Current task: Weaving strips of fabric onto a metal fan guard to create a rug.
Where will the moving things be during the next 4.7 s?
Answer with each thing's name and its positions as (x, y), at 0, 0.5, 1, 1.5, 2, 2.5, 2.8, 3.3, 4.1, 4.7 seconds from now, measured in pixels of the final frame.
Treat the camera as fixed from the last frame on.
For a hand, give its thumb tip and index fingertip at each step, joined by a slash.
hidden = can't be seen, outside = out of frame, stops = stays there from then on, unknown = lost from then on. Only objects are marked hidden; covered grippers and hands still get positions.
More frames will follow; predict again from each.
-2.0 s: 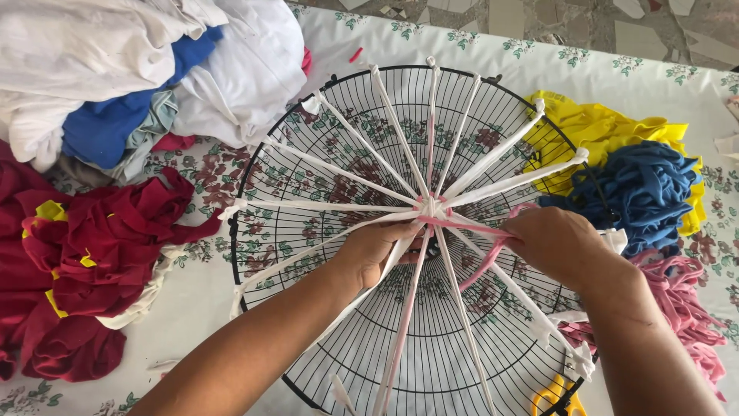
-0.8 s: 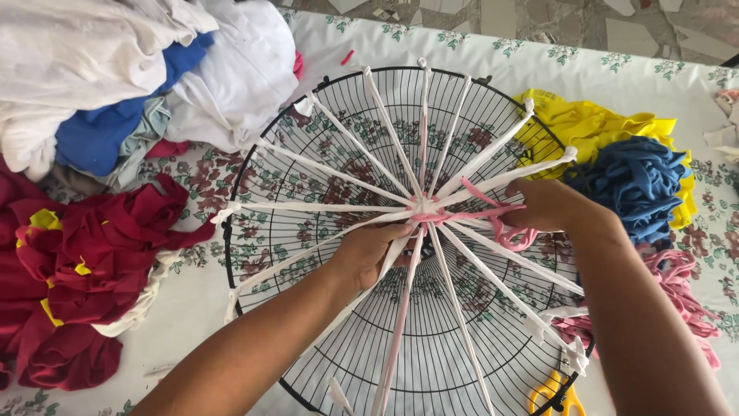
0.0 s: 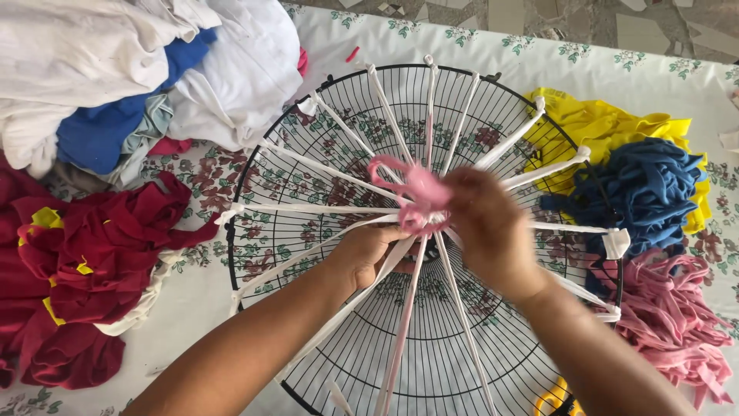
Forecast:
pink fabric strip: (418, 194) (399, 237) (400, 235) (421, 238) (412, 235) (410, 236) (477, 229) (528, 190) (524, 195) (521, 193)
left hand: (408, 228)/(411, 222) (406, 237)/(405, 236) (407, 232)/(411, 225) (417, 235)/(427, 225) (418, 247)/(416, 230) (418, 237)/(419, 227) (413, 232)/(414, 225) (422, 233)/(422, 228) (421, 232)/(419, 230) (429, 232)/(434, 238)
right hand: (449, 205)/(436, 197) (413, 283)/(402, 279) (406, 274)/(407, 277) (431, 278)/(441, 260) (431, 275)/(428, 268) (418, 274)/(417, 254) (524, 218)/(517, 211) (449, 248)/(437, 224) (446, 238)/(450, 255) (448, 237)/(445, 225)

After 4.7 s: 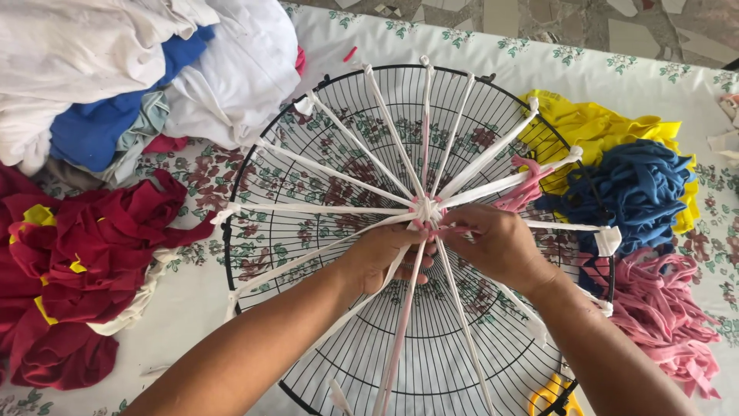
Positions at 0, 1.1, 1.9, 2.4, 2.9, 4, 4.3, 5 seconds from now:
pink fabric strip: (518, 193) (521, 188) (512, 201) (502, 200) (514, 176) (434, 232) (436, 236) (444, 217)
left hand: (428, 231)/(431, 238) (426, 236)/(430, 240) (435, 225)/(437, 224) (436, 227)/(439, 225) (432, 231)/(436, 227) (438, 232)/(433, 227) (445, 229)/(439, 227) (436, 233)/(439, 231)
right hand: (445, 236)/(443, 224) (435, 222)/(434, 214) (542, 208)/(541, 205) (525, 231)/(507, 197) (545, 181)/(553, 134) (451, 249)/(463, 250) (466, 240)/(467, 222) (484, 240)/(463, 215)

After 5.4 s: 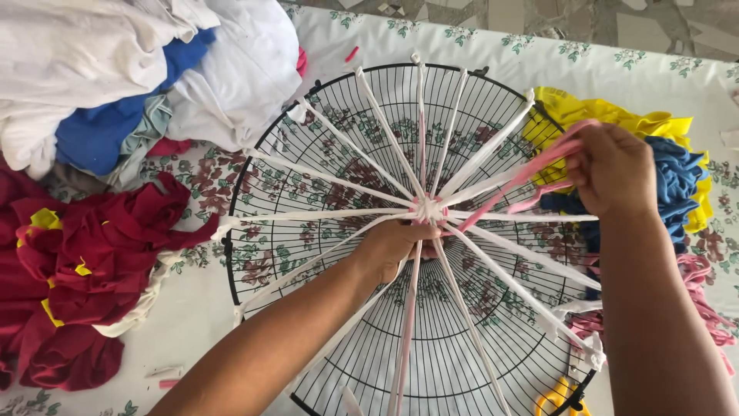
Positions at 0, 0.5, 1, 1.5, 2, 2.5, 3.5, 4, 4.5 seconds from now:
pink fabric strip: (537, 168) (468, 203) (465, 220) (466, 212) (477, 209) (473, 200) (501, 264) (470, 250) (472, 252)
left hand: (432, 233)/(438, 233) (439, 232)/(436, 229) (431, 226)/(433, 230) (430, 219)/(433, 226) (447, 221)/(444, 224) (436, 214)/(443, 219) (449, 222)/(452, 224) (447, 224)/(445, 228) (444, 230)/(442, 228)
right hand: (591, 127)/(580, 133) (473, 229)/(453, 207) (481, 208)/(490, 228) (473, 206)/(471, 212) (481, 191)/(482, 203) (468, 179)/(468, 187) (526, 239)/(509, 233) (478, 243)/(489, 238) (491, 233)/(478, 235)

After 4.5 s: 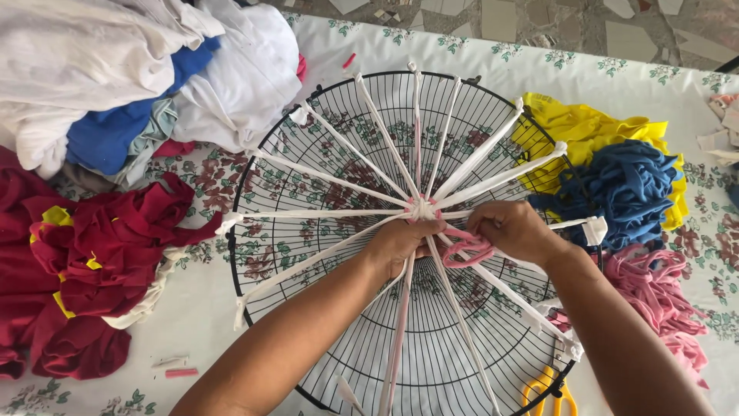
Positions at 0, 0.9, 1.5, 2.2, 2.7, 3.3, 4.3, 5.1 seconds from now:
pink fabric strip: (464, 247) (466, 237) (493, 173) (456, 220) (498, 140) (427, 138) (447, 159) (425, 140)
left hand: (438, 226)/(436, 226) (440, 226)/(438, 229) (450, 225)/(451, 227) (444, 221)/(444, 226) (448, 213)/(447, 220) (423, 157)/(427, 152) (449, 166)/(465, 137) (424, 137)/(439, 117)
right hand: (482, 229)/(470, 230) (477, 219)/(479, 206) (524, 140)/(518, 130) (464, 218)/(458, 208) (537, 96)/(532, 99) (481, 117)/(471, 113) (454, 207)/(454, 201) (453, 196)/(451, 182)

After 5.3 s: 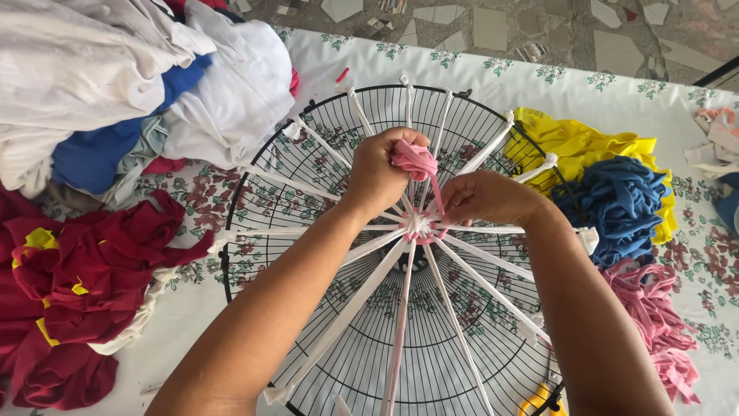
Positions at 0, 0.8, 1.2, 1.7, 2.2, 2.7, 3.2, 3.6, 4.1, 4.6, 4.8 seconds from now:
pink fabric strip: (416, 162) (448, 199) (449, 199) (452, 198) (427, 163) (445, 213) (461, 178) (458, 175) (454, 213) (439, 178) (412, 157)
left hand: (417, 161)/(425, 138) (456, 210)/(461, 185) (460, 200)/(462, 180) (461, 203)/(464, 182) (433, 146)/(442, 137) (451, 200)/(468, 131) (459, 156)/(469, 166) (446, 172)/(451, 180) (434, 195)/(447, 194) (429, 186)/(432, 170) (398, 162)/(403, 147)
right hand: (448, 224)/(441, 208) (466, 213)/(461, 197) (461, 237)/(455, 230) (450, 224)/(451, 223) (454, 204)/(455, 201) (448, 198)/(453, 178) (467, 169)/(471, 160) (466, 179)/(465, 172) (466, 197)/(471, 197) (471, 187)/(459, 158) (478, 192)/(465, 192)

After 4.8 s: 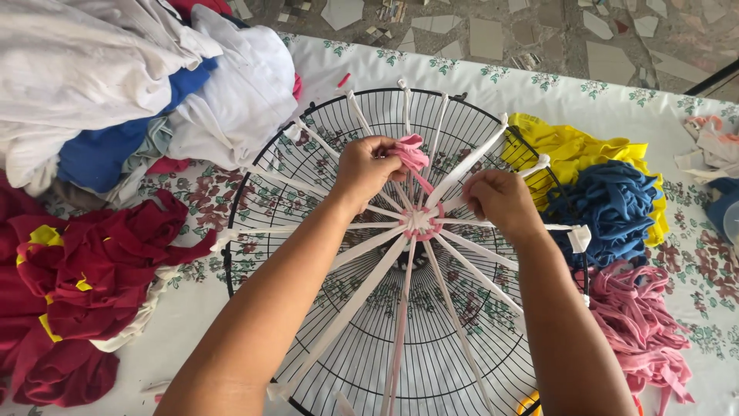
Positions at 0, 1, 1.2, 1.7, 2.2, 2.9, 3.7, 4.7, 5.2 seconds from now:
pink fabric strip: (411, 156) (386, 150) (368, 159) (362, 171) (397, 166) (420, 166) (407, 185) (407, 207) (408, 206)
left hand: (398, 161)/(403, 146) (373, 141)/(373, 145) (332, 129)/(350, 139) (352, 151)/(349, 157) (392, 149)/(394, 135) (403, 143)/(390, 141) (409, 176)/(410, 159) (402, 186)/(387, 188) (396, 195)/(397, 199)
right hand: (475, 190)/(463, 191) (439, 211)/(444, 213) (442, 213)/(440, 218) (449, 217)/(444, 223) (420, 192)/(437, 134) (431, 164)/(430, 155) (405, 177)/(398, 173) (428, 197)/(427, 207) (427, 201)/(429, 203)

